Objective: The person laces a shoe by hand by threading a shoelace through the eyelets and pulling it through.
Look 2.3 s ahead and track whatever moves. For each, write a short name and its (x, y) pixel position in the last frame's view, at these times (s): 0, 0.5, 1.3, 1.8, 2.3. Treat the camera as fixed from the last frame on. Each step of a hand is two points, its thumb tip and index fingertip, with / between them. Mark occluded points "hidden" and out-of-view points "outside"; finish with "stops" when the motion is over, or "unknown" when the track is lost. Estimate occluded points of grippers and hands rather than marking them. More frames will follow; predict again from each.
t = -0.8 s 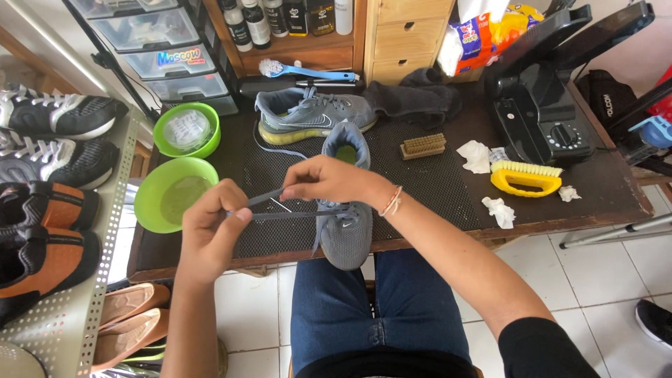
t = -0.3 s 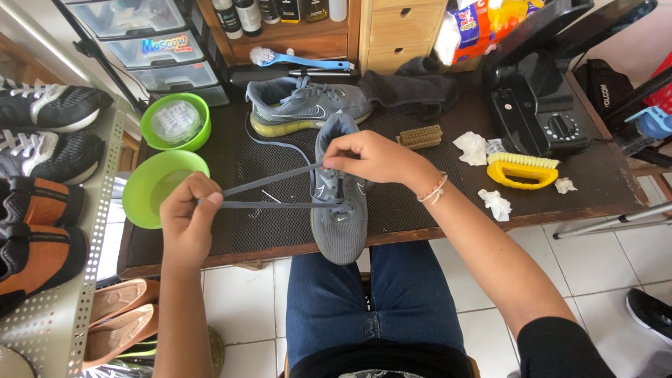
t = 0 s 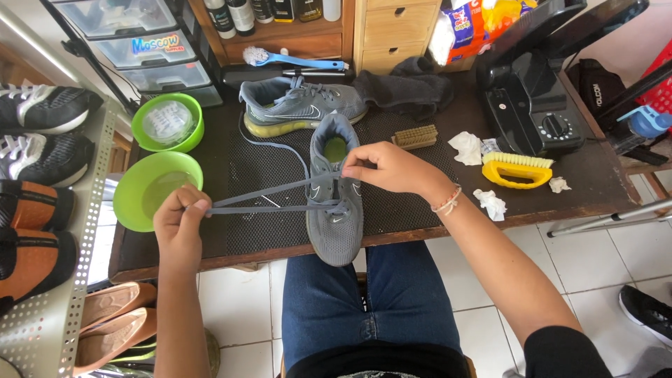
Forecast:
gray-blue flat shoelace: (271, 200) (290, 211) (299, 213) (316, 205) (314, 202)
left hand: (204, 198)/(194, 221) (215, 222)/(207, 240) (321, 204)/(317, 194) (303, 199)/(312, 208) (304, 204)/(310, 216)
right hand: (345, 169)/(345, 177) (361, 184)/(360, 191) (320, 203)/(320, 204) (331, 190)/(329, 190) (331, 204)/(338, 201)

